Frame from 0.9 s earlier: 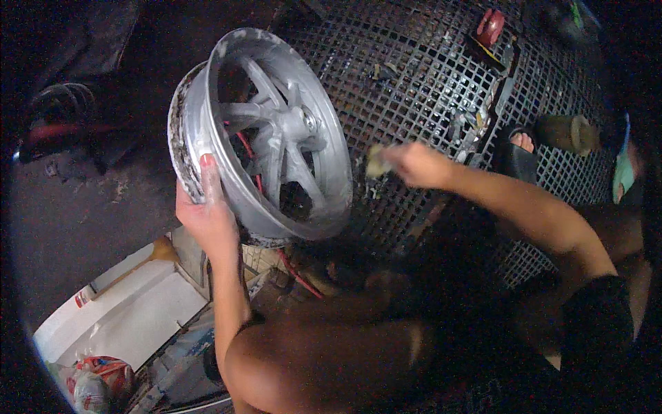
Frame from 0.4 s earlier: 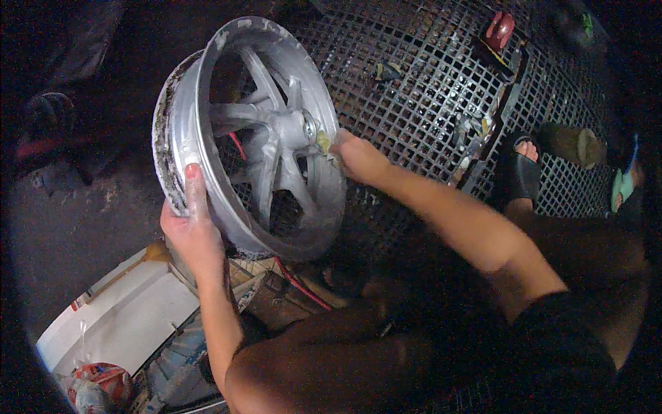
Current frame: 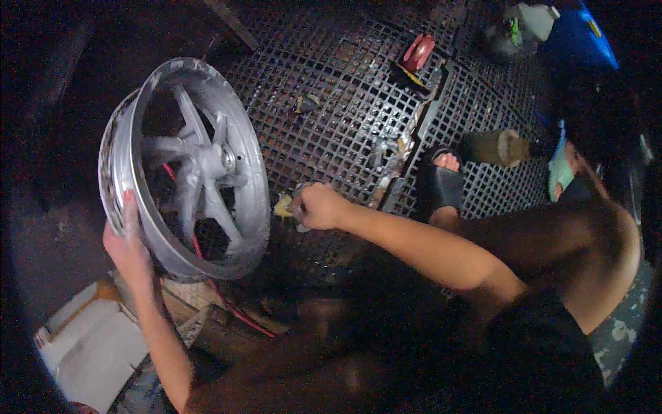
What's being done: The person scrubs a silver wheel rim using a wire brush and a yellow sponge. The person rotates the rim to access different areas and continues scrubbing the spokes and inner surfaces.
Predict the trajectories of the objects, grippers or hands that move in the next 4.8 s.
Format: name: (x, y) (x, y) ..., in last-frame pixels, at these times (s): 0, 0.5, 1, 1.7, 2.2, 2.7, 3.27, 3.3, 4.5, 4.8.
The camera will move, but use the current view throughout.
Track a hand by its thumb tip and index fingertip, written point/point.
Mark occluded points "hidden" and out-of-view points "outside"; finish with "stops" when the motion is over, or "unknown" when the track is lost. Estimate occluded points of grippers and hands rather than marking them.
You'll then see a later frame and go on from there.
silver wheel rim: (188, 171) (181, 175) (177, 169) (183, 168) (176, 170) (176, 174) (170, 187) (173, 185) (169, 194) (170, 190)
yellow and green sponge: (284, 207) (309, 202) (309, 202) (309, 202) (309, 202) (309, 202) (309, 202) (309, 202) (310, 214) (331, 218)
light grey sandpaper piece: (380, 153) hidden hidden hidden (375, 139) (405, 151) (295, 173) (293, 173) (287, 192) (293, 178)
dark sandpaper scrap: (306, 103) (306, 103) (304, 102) (326, 148) (317, 155) stops
left hand: (128, 192)/(132, 192) (136, 191)/(143, 184) (135, 199)/(140, 197) (131, 212)/(137, 205) (128, 199)/(134, 193) (130, 190)/(139, 184) (128, 194)/(141, 184) (129, 194)/(140, 185) (143, 233)/(135, 219) (144, 228)/(139, 215)
right hand: (307, 208)/(301, 201) (388, 146)/(386, 134) (325, 114)/(320, 95) (326, 153)/(326, 136) (378, 141)/(376, 135) (406, 157)/(412, 150) (300, 165)/(296, 176) (298, 165)/(294, 178) (296, 193)/(293, 189) (299, 179)/(293, 169)

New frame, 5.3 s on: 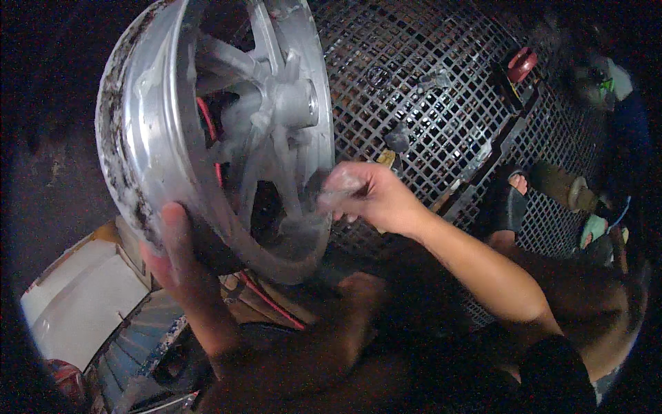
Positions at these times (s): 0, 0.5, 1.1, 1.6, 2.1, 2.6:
silver wheel rim: (217, 129) (219, 127) (263, 112) (306, 124) (238, 147) (214, 154)
light grey sandpaper piece: (339, 188) (300, 214) (421, 99) (546, 72) (478, 72) (379, 125)
left hand: (163, 208)/(164, 184) (216, 253)/(211, 240) (292, 262)/(279, 233) (295, 44)/(213, 62) (163, 88)/(154, 105) (129, 190)/(135, 186)
right hand: (328, 203)/(326, 194) (310, 215)/(310, 202) (422, 106)/(410, 102) (550, 69)/(534, 47) (468, 69)/(445, 59) (381, 136)/(372, 122)

